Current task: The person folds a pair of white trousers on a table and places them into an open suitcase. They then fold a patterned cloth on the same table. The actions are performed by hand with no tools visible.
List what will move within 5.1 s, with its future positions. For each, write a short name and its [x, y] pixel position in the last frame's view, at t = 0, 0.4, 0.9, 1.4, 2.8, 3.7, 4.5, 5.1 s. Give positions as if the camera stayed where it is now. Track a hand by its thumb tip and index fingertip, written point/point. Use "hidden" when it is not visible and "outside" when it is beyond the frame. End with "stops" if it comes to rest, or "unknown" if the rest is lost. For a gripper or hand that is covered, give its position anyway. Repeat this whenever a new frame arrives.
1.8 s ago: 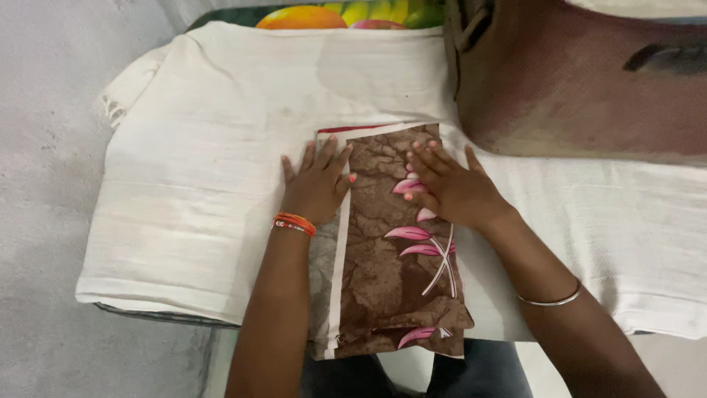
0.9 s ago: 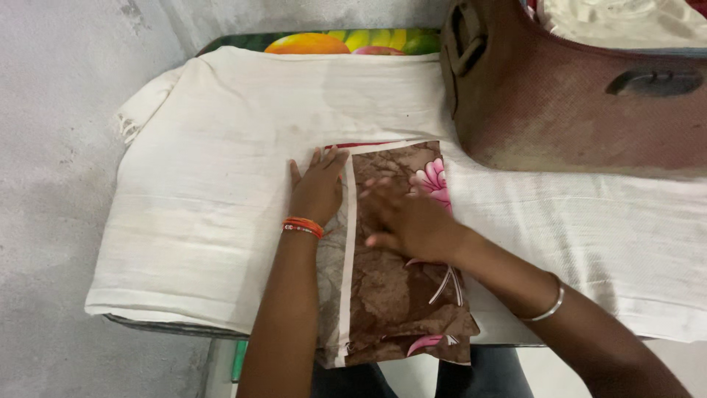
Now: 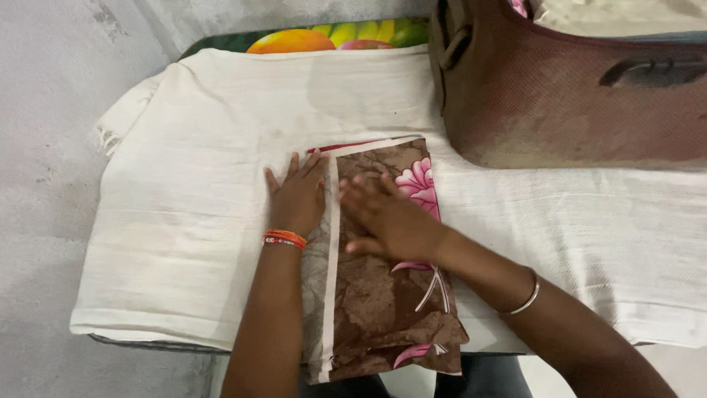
left hand: [318, 184]/[325, 154] [318, 176]/[312, 149] [316, 149]/[310, 142] [312, 146]/[309, 145] [364, 180]/[355, 151] [366, 190]/[353, 155] stops
right hand: [347, 250]/[340, 192] [363, 220]/[362, 171] [363, 219]/[360, 171] [360, 218]/[357, 171] [342, 323]/[306, 272] [366, 320]/[337, 311] [386, 331]/[338, 288] [411, 174]/[409, 189]

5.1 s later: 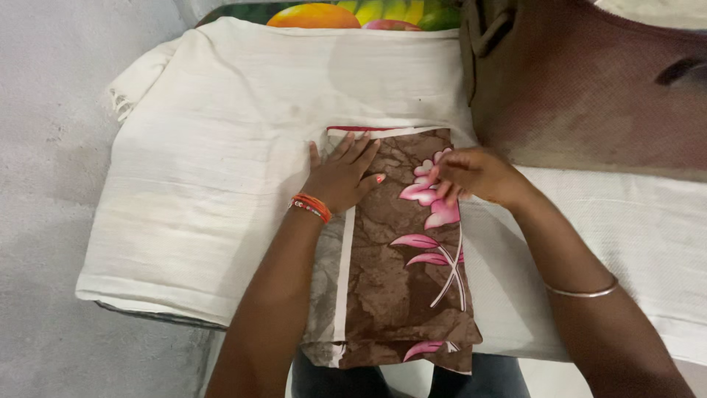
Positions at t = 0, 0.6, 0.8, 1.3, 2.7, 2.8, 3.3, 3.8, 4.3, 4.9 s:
brown floral patterned cloth: [389, 248] [389, 248] [389, 248] [390, 247] [388, 223] [387, 219] [411, 170] [408, 179] [400, 171] [403, 195]
left hand: [382, 180]/[375, 142] [382, 180]/[376, 142] [378, 175]/[369, 149] [343, 181]/[305, 195] [340, 186]/[354, 162] [341, 173]/[347, 129] [337, 144]/[317, 86] [359, 159]/[359, 119] [334, 194]/[341, 166] [349, 190]/[323, 182]
right hand: [435, 168]/[431, 183] [408, 202]/[405, 160] [416, 195]/[421, 146] [437, 183]/[461, 188] [432, 200]/[431, 137] [442, 192]/[438, 130] [479, 153]/[500, 108] [468, 170]/[463, 132] [462, 191]/[457, 172] [463, 183]/[477, 206]

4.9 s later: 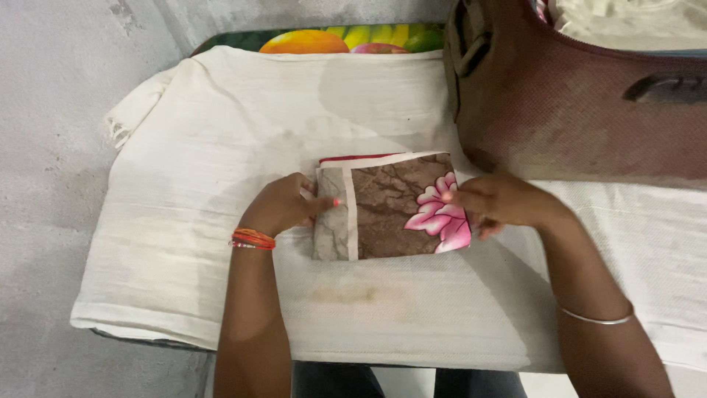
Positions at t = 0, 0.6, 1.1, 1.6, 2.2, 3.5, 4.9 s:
left hand: [337, 204]/[312, 197] [329, 217]/[316, 166] [327, 197]/[307, 142] [391, 201]/[373, 157] [343, 178]/[315, 148] [402, 206]/[368, 161] [339, 166]/[305, 130]
right hand: [446, 194]/[462, 217] [440, 168]/[429, 174] [433, 165]/[434, 146] [379, 216]/[393, 161] [385, 218]/[408, 168] [387, 221]/[400, 175] [388, 212]/[394, 170]

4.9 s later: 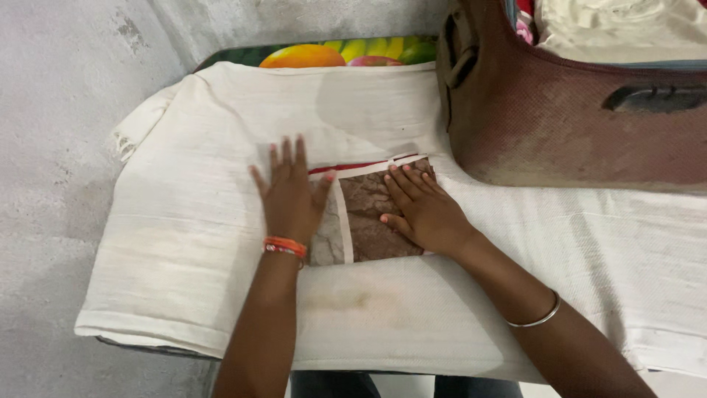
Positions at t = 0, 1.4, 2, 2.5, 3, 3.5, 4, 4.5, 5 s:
left hand: [333, 173]/[300, 139] [378, 213]/[358, 170] [373, 205]/[353, 165] [298, 172]/[286, 158] [316, 167]/[306, 159] [321, 162]/[311, 154] [374, 209]/[348, 171] stops
right hand: [383, 217]/[388, 176] [386, 209]/[388, 175] [368, 229]/[379, 182] [371, 228]/[383, 183] [369, 228]/[381, 180] [368, 229]/[380, 181] [371, 227]/[384, 180] [388, 206]/[408, 160] [366, 203]/[374, 165]

